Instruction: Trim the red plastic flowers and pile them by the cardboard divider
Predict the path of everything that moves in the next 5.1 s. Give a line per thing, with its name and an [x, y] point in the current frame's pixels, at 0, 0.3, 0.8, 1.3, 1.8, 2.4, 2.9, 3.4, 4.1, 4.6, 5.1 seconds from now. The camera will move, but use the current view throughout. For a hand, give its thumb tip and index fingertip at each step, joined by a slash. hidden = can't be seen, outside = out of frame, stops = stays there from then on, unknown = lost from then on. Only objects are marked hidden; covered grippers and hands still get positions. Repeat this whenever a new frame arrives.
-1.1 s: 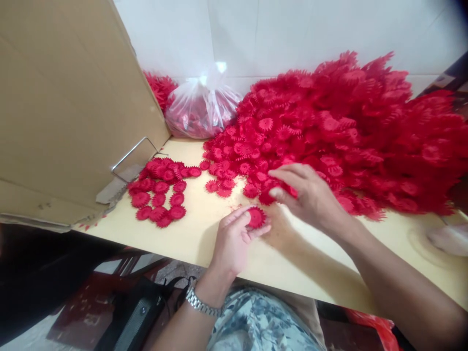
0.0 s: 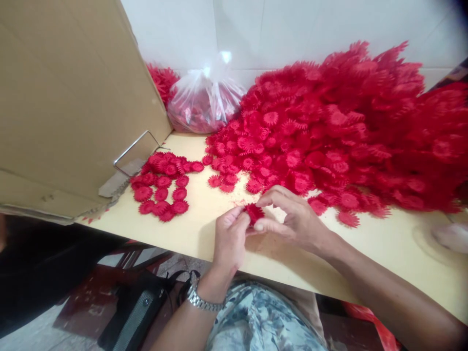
stack of red plastic flowers: [253, 214] [258, 218] [247, 213] [247, 202] [259, 212] [258, 199] [264, 205] [248, 216] [247, 178] [254, 200] [259, 219]
thin red plastic flower: hidden [262, 203] [289, 176] hidden hidden hidden hidden hidden hidden hidden hidden
thin red plastic flower: hidden hidden hidden hidden hidden hidden hidden [272, 209] [295, 168] hidden hidden
left hand: [255, 213]/[261, 214] [259, 211]/[261, 214] [244, 206]/[245, 206] [260, 201]/[259, 201] [262, 201]/[260, 210] [258, 199]/[261, 196] [266, 208]/[261, 213] [257, 207]/[257, 207] [263, 174]/[260, 176] [261, 197]/[261, 195] [264, 198]/[256, 218]
right hand: [256, 219]/[258, 211] [266, 203]/[268, 211] [295, 172]/[296, 179] [269, 198]/[282, 206] [274, 208]/[283, 214] [262, 204]/[264, 210] [268, 211]/[270, 213] [273, 203]/[279, 216] [296, 158]/[308, 177] [279, 191]/[271, 194] [264, 208]/[267, 210]

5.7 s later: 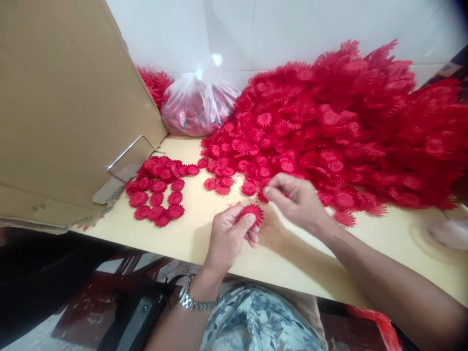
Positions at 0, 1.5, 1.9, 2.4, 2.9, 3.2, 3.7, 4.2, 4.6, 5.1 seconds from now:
stack of red plastic flowers: [252, 215] [246, 223] [249, 226] [249, 220] [249, 218] [252, 218] [256, 230] [259, 231] [253, 227] [250, 221]
left hand: [256, 215]/[255, 225] [249, 214]/[249, 219] [252, 208]/[247, 226] [251, 218]/[251, 224] [257, 220]/[249, 217] [259, 220]/[254, 221] [252, 213]/[250, 227] [258, 224]/[255, 231] [252, 218]/[254, 223] [249, 206]/[244, 220]
right hand: [270, 189]/[274, 197] [293, 167]/[290, 155] [250, 223]/[255, 218] [253, 210]/[253, 213] [250, 208]/[256, 221] [248, 207]/[261, 223] [252, 223]/[255, 218] [291, 166]/[289, 174] [268, 192]/[262, 195] [257, 212]/[255, 213]

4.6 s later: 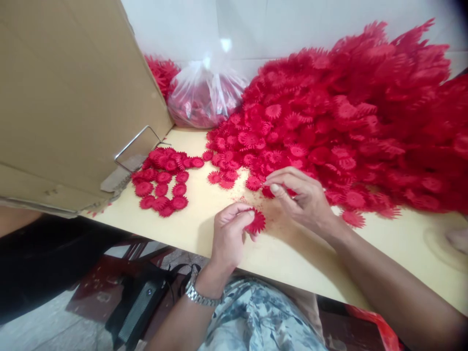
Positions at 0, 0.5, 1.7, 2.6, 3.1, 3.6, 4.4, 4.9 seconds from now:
stack of red plastic flowers: [255, 221] [253, 215] [239, 209] [238, 208] [252, 210] [255, 205] [258, 209] hidden
left hand: [255, 212]/[257, 217] [253, 200]/[247, 215] [238, 204]/[236, 211] [234, 202]/[234, 210] [248, 207]/[247, 204] [256, 210]/[253, 212] [254, 213]/[250, 221] [254, 187]/[251, 189]
right hand: [272, 187]/[266, 190] [260, 206]/[258, 208] [282, 179]/[284, 188] [301, 162]/[295, 162] [252, 208]/[256, 210] [254, 202]/[262, 218] [266, 190]/[268, 198] [301, 161]/[298, 148]

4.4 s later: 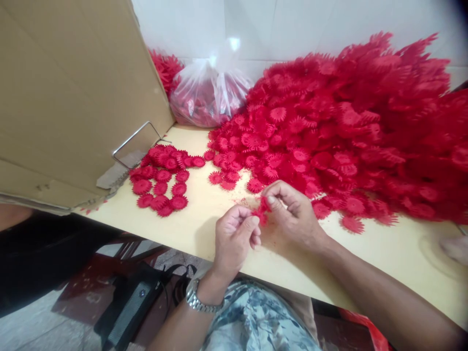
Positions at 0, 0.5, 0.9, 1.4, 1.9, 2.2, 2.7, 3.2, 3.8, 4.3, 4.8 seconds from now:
stack of red plastic flowers: [178, 203] [178, 203] [178, 203] [188, 203] [261, 229] [266, 227] [271, 228] [274, 231] [277, 239] [251, 220] hidden
left hand: [258, 216]/[252, 224] [258, 189]/[254, 192] [219, 196]/[226, 198] [185, 204]/[186, 208] [262, 225]/[257, 224] [270, 226]/[263, 230] [276, 229]/[267, 239] [275, 227]/[265, 235] [277, 230]/[269, 235] [258, 205]/[267, 207] [262, 184]/[279, 182]
right hand: [270, 193]/[272, 201] [305, 165]/[303, 152] [285, 182]/[278, 175] [274, 193]/[265, 189] [266, 219]/[271, 238] [274, 223]/[278, 236] [279, 217]/[285, 232] [285, 218]/[288, 237] [284, 220]/[289, 243] [273, 216]/[272, 211] [270, 163]/[251, 153]

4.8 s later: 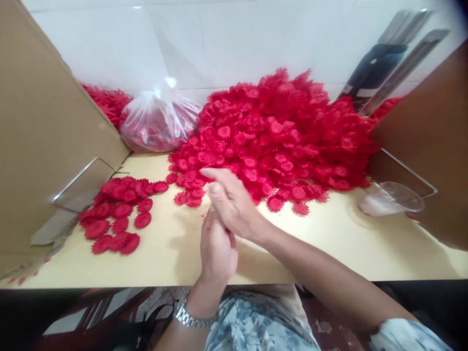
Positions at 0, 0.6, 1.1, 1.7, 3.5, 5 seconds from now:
stack of red plastic flowers: hidden hidden hidden [277, 214] [245, 229] hidden
left hand: [214, 198]/[229, 193] [204, 193]/[222, 169] [199, 203]/[233, 178] [254, 205]/[264, 198] [234, 207]/[251, 208] [165, 207]/[190, 180]
right hand: [212, 180]/[200, 173] [215, 171]/[215, 148] [222, 177]/[222, 153] [284, 193]/[273, 170] [337, 212]/[323, 203] [177, 201]/[181, 171]

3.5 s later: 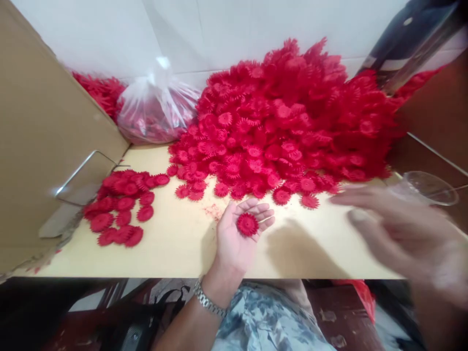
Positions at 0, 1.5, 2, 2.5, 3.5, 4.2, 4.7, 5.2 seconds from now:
stack of red plastic flowers: [247, 225] hidden hidden hidden [210, 208] [187, 228] hidden hidden
left hand: [236, 201]/[254, 202] [159, 203]/[185, 174] [159, 209]/[197, 178] [170, 207]/[202, 181] [195, 205]/[211, 190] [181, 211]/[192, 220] [191, 209]/[182, 191] [207, 209]/[217, 191]
right hand: [352, 208]/[336, 198] [169, 198]/[176, 164] [181, 187]/[181, 160] [195, 190]/[191, 164] [208, 173]/[206, 150] [212, 229]/[204, 226] [185, 201]/[183, 183] [196, 185]/[200, 162]

